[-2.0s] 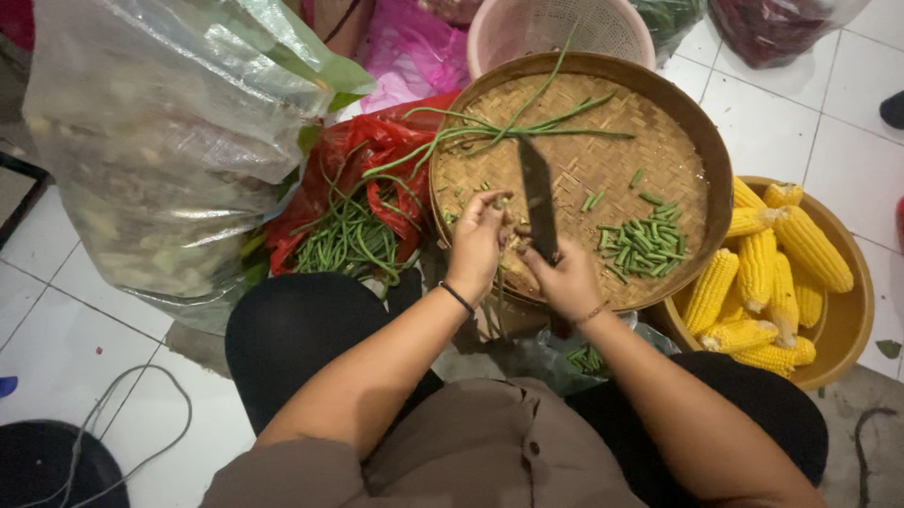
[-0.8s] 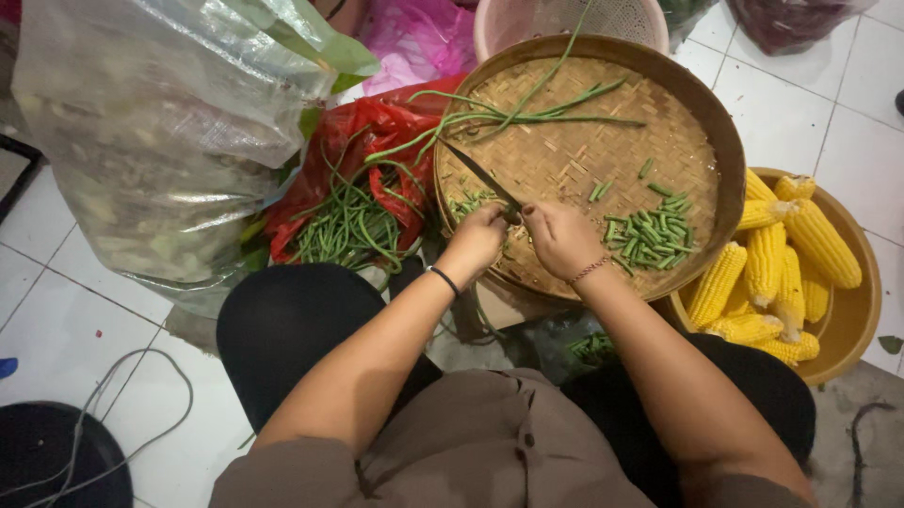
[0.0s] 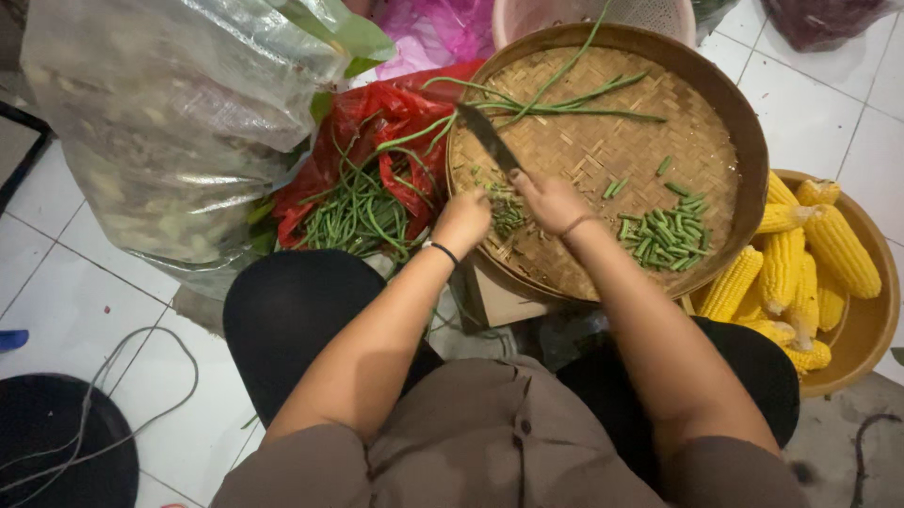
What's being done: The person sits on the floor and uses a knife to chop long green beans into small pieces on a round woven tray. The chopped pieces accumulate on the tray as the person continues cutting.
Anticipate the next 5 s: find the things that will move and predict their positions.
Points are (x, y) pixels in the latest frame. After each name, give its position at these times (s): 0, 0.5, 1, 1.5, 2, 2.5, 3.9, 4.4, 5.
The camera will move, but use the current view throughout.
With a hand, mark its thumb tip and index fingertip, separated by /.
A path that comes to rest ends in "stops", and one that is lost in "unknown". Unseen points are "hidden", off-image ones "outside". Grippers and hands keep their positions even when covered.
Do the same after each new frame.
large knife with a dark blade: (506, 161) (534, 186) (547, 172) (546, 171) (580, 173) (731, 198) (728, 233) (740, 217) (708, 217)
small bunch of long green beans: hidden hidden hidden hidden (547, 204) (648, 228) (686, 249) (675, 254) (679, 254)
left hand: (486, 203)/(489, 201) (480, 186)/(485, 186) (483, 195)/(489, 197) (491, 201)/(493, 189) (547, 211)/(544, 161) (647, 228)/(644, 236) (696, 247)/(698, 216) (675, 251)/(676, 259) (680, 251)/(689, 258)
right hand: (520, 181)/(524, 197) (542, 210)/(549, 203) (540, 198)/(541, 195) (538, 196)/(535, 188) (559, 203)/(557, 205) (708, 216)/(707, 221) (711, 243)/(703, 246) (747, 236)/(728, 239) (724, 239)/(716, 229)

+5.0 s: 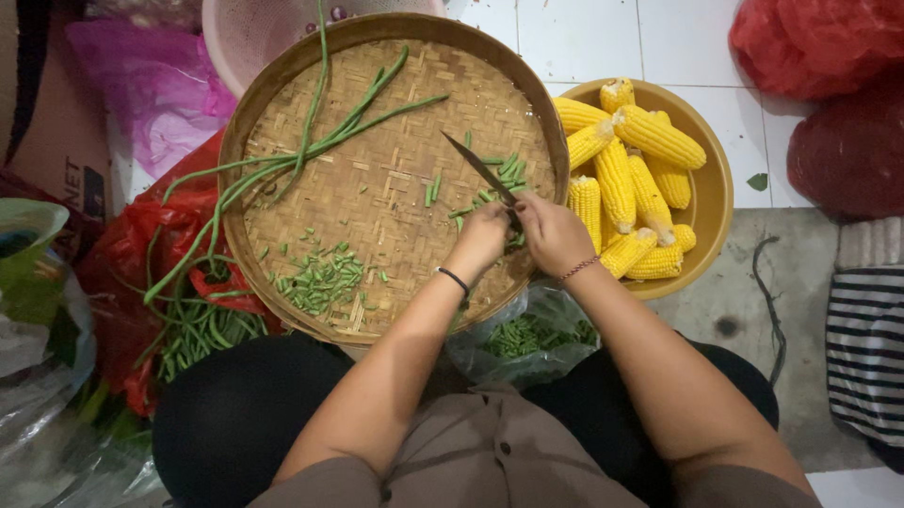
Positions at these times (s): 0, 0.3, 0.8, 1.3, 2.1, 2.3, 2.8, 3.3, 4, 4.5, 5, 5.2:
large knife with a dark blade: (500, 189) (497, 193) (540, 177) (514, 186) (530, 187) (552, 169) (509, 189) (510, 179) (544, 168) (510, 179) (543, 180) (563, 164)
left hand: (505, 214)/(518, 214) (509, 218)/(516, 221) (507, 222)/(507, 202) (499, 213)/(504, 215) (512, 215)/(504, 180) (514, 228)/(518, 219) (507, 219)/(513, 218) (514, 219)/(516, 210) (506, 217)/(509, 215) (514, 216)/(515, 213) (521, 220)/(511, 191) (526, 223)/(531, 213)
right hand: (521, 206)/(514, 195) (515, 206)/(514, 204) (522, 203)/(522, 204) (533, 200)/(518, 201) (514, 209)/(513, 209) (531, 197)/(534, 200) (528, 203)/(517, 197) (528, 196)/(522, 196) (550, 184)/(535, 178) (529, 200)/(525, 201) (525, 204)/(527, 202) (540, 192)/(543, 195)

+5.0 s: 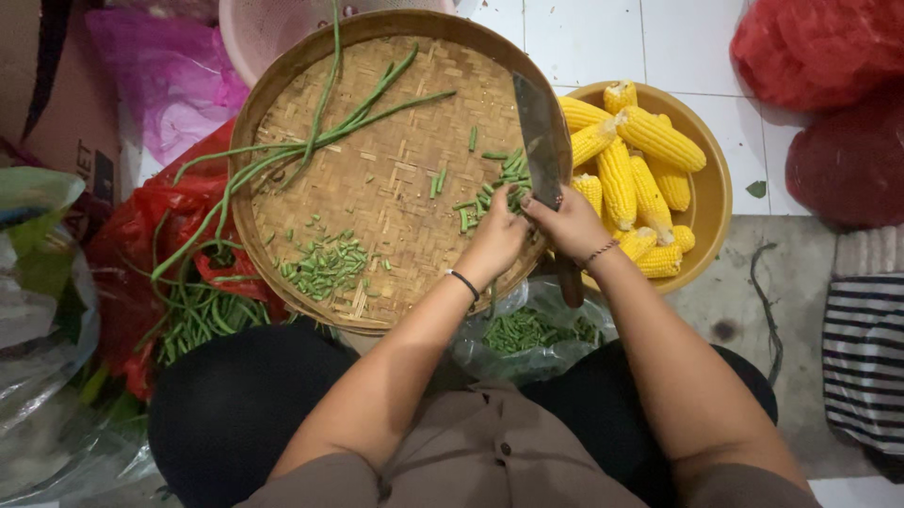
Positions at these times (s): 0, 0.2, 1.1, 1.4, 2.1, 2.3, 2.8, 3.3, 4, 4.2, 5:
large knife with a dark blade: (545, 181) (565, 165) (511, 177) (541, 183) (528, 172) (516, 176) (519, 175) (539, 178) (514, 179) (505, 178) (540, 167)
left hand: (523, 219)/(514, 191) (528, 223)/(533, 214) (520, 216)/(522, 213) (516, 218)/(503, 185) (509, 217)/(512, 216) (512, 216)/(512, 210) (516, 219)/(519, 216) (511, 220)/(511, 215) (509, 216)/(516, 214) (516, 217)/(524, 211) (503, 215)/(506, 211)
right hand: (528, 204)/(529, 202) (543, 192)/(545, 195) (529, 197)/(525, 199) (523, 201)/(524, 201) (542, 189)/(534, 202) (534, 197)/(522, 198) (532, 186)/(526, 198) (523, 200)/(523, 198) (529, 196)/(523, 199) (526, 193)/(518, 197) (544, 186)/(528, 179)

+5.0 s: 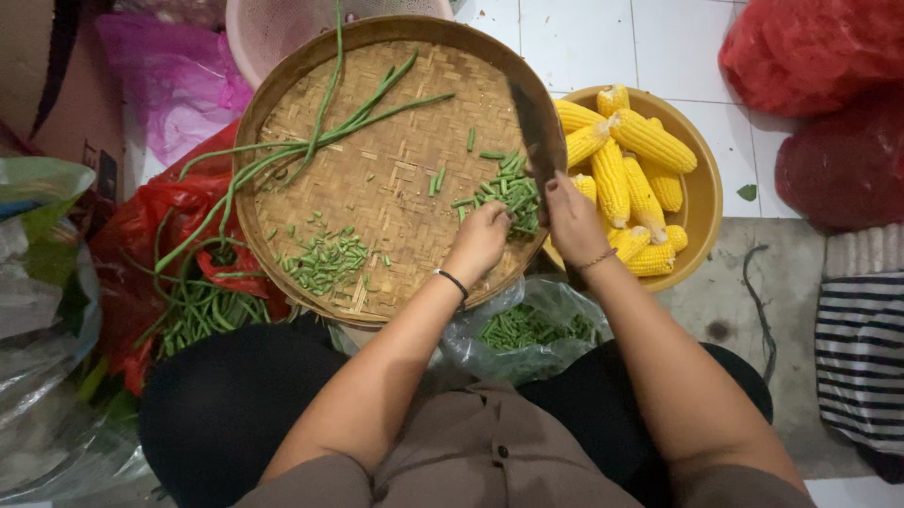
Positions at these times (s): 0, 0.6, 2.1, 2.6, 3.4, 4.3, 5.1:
large knife with a dark blade: (544, 169) (507, 188) (510, 190) (542, 183) (566, 169) (506, 158) (515, 169)
small bunch of long green beans: (507, 216) (512, 219) (514, 219) (507, 206) (499, 217) (389, 210) (465, 198)
left hand: (506, 216)/(509, 212) (510, 218)/(514, 218) (510, 224)/(522, 224) (510, 219)/(509, 193) (496, 219)/(500, 212) (397, 213)/(395, 206) (467, 210)/(471, 194)
right hand: (548, 188)/(532, 180) (526, 207)/(517, 206) (530, 206)/(524, 207) (522, 210)/(523, 210) (534, 197)/(535, 197) (522, 167)/(513, 184) (496, 203)/(501, 208)

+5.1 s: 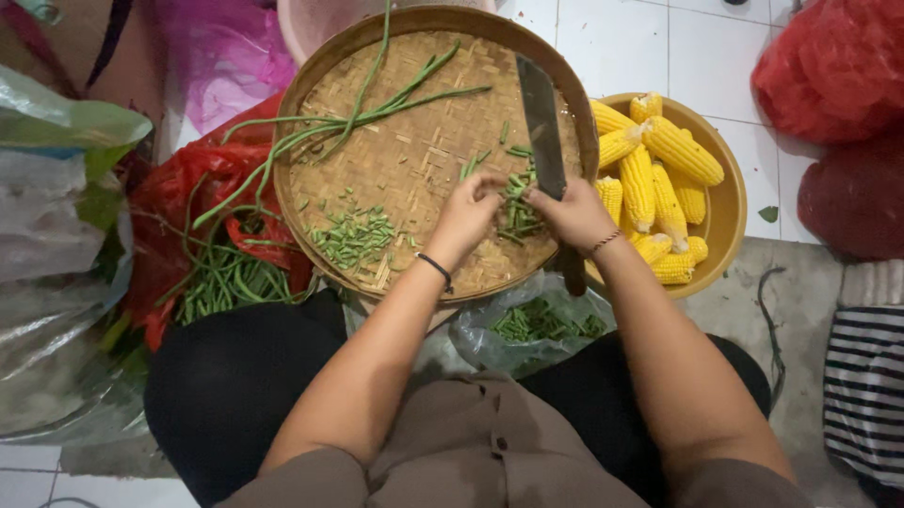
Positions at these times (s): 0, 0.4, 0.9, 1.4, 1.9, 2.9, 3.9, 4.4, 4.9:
large knife with a dark blade: (549, 164) (562, 153) (560, 158) (564, 154) (551, 158) (548, 162) (512, 180) (559, 177) (567, 178)
small bunch of long green beans: (497, 189) (520, 193) (524, 189) (531, 207) (532, 208) (522, 211) hidden hidden hidden
left hand: (498, 201)/(503, 186) (511, 201)/(522, 193) (516, 194)/(525, 184) (521, 215)/(534, 207) (522, 218)/(534, 209) (520, 216)/(526, 214) (424, 228)/(418, 227) (354, 124)/(343, 102) (347, 114)/(343, 102)
right hand: (528, 196)/(532, 201) (576, 170)/(549, 165) (580, 175)/(545, 179) (577, 165)/(569, 197) (565, 167)/(560, 192) (561, 175)/(555, 190) (526, 197)/(523, 202) (571, 194)/(569, 193) (583, 195)/(583, 189)

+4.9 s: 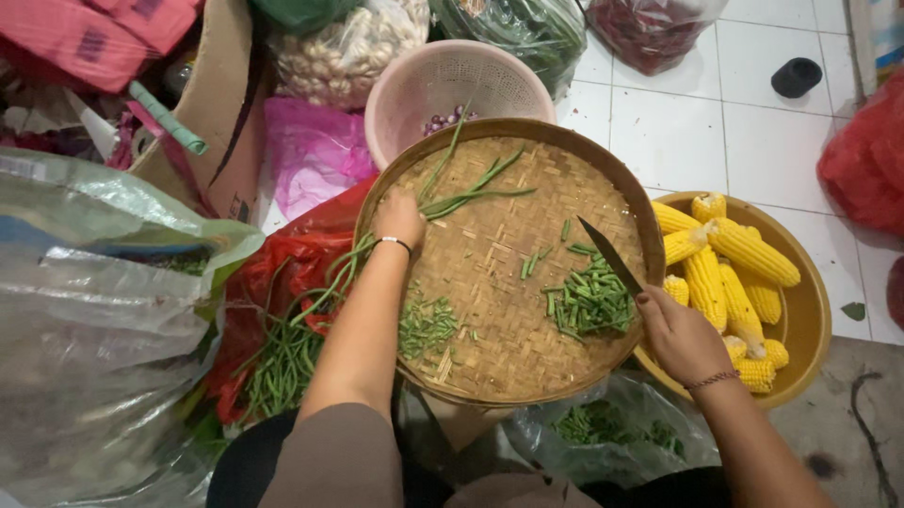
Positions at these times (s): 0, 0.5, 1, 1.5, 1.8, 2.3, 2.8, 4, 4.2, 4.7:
large knife with a dark blade: (629, 281) (573, 267) (468, 303) (426, 343) (422, 339) (432, 337) (440, 290) (383, 311) (385, 292) (417, 274)
bunch of whole long green beans: (415, 212) (454, 218) (440, 315) (343, 325) (326, 331) (304, 343) (379, 335) (413, 307) (406, 306) (402, 298)
left hand: (413, 212)/(411, 200) (453, 228)/(446, 218) (414, 361)/(416, 334) (331, 313)/(344, 286) (296, 301)/(322, 289) (285, 307)/(303, 307) (374, 319)/(394, 320) (409, 309)/(418, 305) (408, 307)/(417, 307) (398, 303)/(369, 270)
right hand: (646, 301)/(645, 292) (569, 274)/(539, 284) (442, 329)/(432, 329) (430, 383)/(428, 377) (425, 374)/(426, 369) (444, 363)/(445, 369) (425, 324)/(416, 303) (408, 323)/(398, 307) (408, 305)/(408, 298) (404, 287)/(420, 297)

